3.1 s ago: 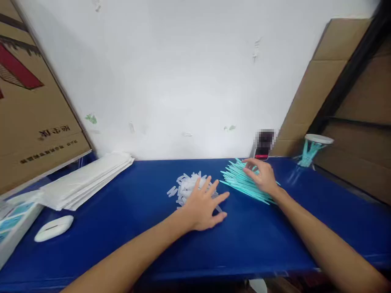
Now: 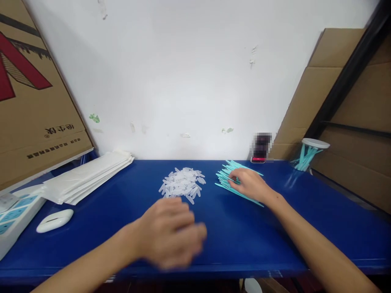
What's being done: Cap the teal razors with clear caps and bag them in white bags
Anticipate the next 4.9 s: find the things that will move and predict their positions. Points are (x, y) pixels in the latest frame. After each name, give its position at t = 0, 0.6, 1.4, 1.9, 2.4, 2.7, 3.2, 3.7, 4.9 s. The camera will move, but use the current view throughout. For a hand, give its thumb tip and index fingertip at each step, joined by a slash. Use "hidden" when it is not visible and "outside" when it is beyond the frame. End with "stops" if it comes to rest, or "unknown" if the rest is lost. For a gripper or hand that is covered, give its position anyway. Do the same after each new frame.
teal razor: hidden (215, 181) (215, 184) (209, 181) (206, 197) (208, 193) (207, 199) (216, 188) (214, 198)
clear razor cap: hidden hidden hidden hidden hidden (159, 196) (177, 202) (181, 180) (198, 197)
right hand: (230, 181)/(231, 184) (210, 180)/(210, 182) (210, 181)/(209, 183) (203, 179)/(206, 184) (201, 198)/(201, 199) (202, 195)/(200, 196) (200, 199)/(196, 201) (206, 187)/(206, 191) (207, 199)/(204, 196)

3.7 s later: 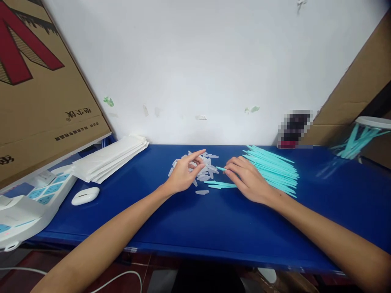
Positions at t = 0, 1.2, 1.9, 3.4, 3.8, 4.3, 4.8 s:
teal razor: (237, 173) (235, 184) (228, 197) stops
teal razor: (229, 185) (229, 185) (229, 185) (231, 177) stops
clear razor cap: (198, 164) (217, 182) (211, 194) stops
clear razor cap: hidden hidden (199, 190) (201, 175) (203, 172) stops
left hand: (207, 164)/(208, 155) (216, 184)/(218, 185) (205, 194)/(203, 191) (203, 174)/(202, 175) (201, 172)/(202, 172) (204, 173)/(204, 174) (206, 173)/(204, 173)
right hand: (226, 171)/(225, 176) (226, 184)/(223, 181) (222, 194)/(218, 191) (228, 177)/(222, 175) (227, 176)/(219, 172) stops

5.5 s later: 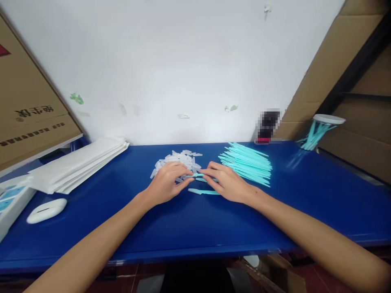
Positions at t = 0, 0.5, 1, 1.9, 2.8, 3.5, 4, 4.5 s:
teal razor: (209, 177) (215, 185) (208, 190) stops
teal razor: (216, 182) (216, 182) (219, 180) (217, 175) (215, 177) (211, 192) stops
clear razor cap: (190, 176) (195, 185) (193, 189) stops
clear razor cap: hidden hidden hidden (189, 175) (196, 176) (195, 188) stops
left hand: (194, 179)/(195, 176) (180, 172)/(182, 168) (186, 179)/(191, 175) (188, 178)/(190, 179) (195, 178)/(197, 177) (188, 178)/(191, 176) (196, 190)/(204, 187) (182, 168)/(177, 179)
right hand: (206, 177)/(201, 178) (205, 182)/(205, 183) (213, 178)/(211, 180) (211, 174)/(205, 174) (208, 177)/(201, 177) (217, 165)/(219, 170) (236, 168)/(236, 162) (240, 169)/(240, 167)

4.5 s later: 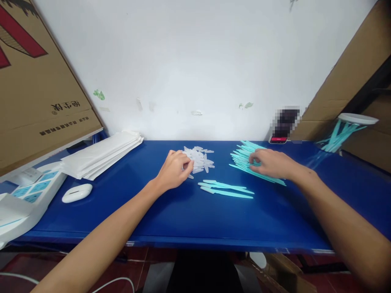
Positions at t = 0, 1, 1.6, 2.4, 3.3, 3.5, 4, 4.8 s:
clear razor cap: hidden (200, 174) (202, 174) (202, 175) (200, 163) (205, 162) (207, 166) (205, 168)
left hand: (194, 162)/(188, 173) (197, 173)/(199, 172) (201, 176)/(201, 173) (199, 177)/(199, 177) (205, 163)/(202, 163) (208, 164)/(201, 162) (211, 169)/(206, 169) (211, 173)/(208, 172)
right hand: (251, 167)/(251, 165) (218, 175)/(217, 174) (218, 173)/(219, 173) (218, 172)/(218, 175) (219, 168)/(219, 172) (219, 168)/(218, 170) (219, 170)/(216, 170) (214, 172)/(215, 180)

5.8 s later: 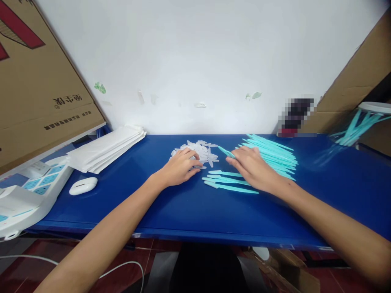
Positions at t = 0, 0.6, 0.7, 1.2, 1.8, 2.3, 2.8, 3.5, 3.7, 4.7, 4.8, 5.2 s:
teal razor: (236, 160) (236, 165) (235, 166) (233, 166) (234, 168) (233, 172) stops
teal razor: (239, 159) (239, 165) hidden hidden hidden (239, 167) (243, 166) (237, 165) (237, 163) (235, 161) stops
clear razor cap: (202, 167) (204, 158) (204, 157) (204, 155) (211, 164) (215, 167) stops
clear razor cap: hidden hidden hidden hidden hidden hidden (204, 169) (206, 158) (207, 157) (213, 160) stops
left hand: (199, 170)/(203, 168) (202, 163)/(208, 159) (200, 160)/(209, 156) (210, 157)/(204, 154) (216, 166)/(215, 163) (201, 169)/(212, 163) (202, 169)/(204, 169) (206, 160)/(213, 156) (207, 160)/(212, 156) (211, 164)/(210, 159) stops
right hand: (227, 160)/(235, 169) (225, 164)/(232, 172) (223, 166)/(231, 173) (222, 165)/(231, 173) (221, 167)/(228, 174) (228, 166)/(227, 170) (228, 163)/(235, 171) (225, 164)/(221, 162) (225, 163)/(223, 162) (225, 162)/(221, 160) stops

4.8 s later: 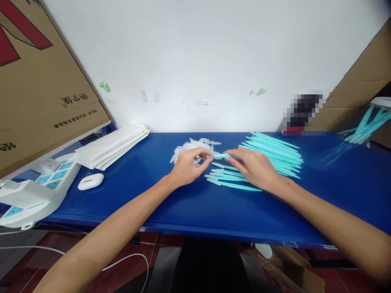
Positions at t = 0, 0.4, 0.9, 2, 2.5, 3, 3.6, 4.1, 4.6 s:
teal razor: (236, 158) (237, 159) (237, 159) (235, 175) stops
small bunch of teal razors: hidden hidden hidden (257, 160) (244, 160) (237, 158) (237, 160) (238, 159) (237, 154)
clear razor cap: (216, 156) (216, 157) (217, 157) (216, 172) stops
clear razor cap: hidden hidden hidden hidden hidden hidden (197, 166) (204, 159) (203, 150)
left hand: (213, 160)/(212, 156) (212, 159)/(213, 156) (212, 159)/(215, 157) (203, 156)/(194, 169) (200, 157)/(202, 160) (200, 159)/(201, 155) (195, 169)/(199, 167) (206, 159)/(207, 159) (209, 150)/(203, 150)
right hand: (228, 159)/(224, 155) (228, 159)/(223, 156) (227, 160)/(222, 154) (254, 166)/(257, 165) (242, 162)/(242, 164) (233, 160)/(228, 156) (229, 160)/(227, 159) (224, 160)/(233, 161) (225, 158)/(229, 156)

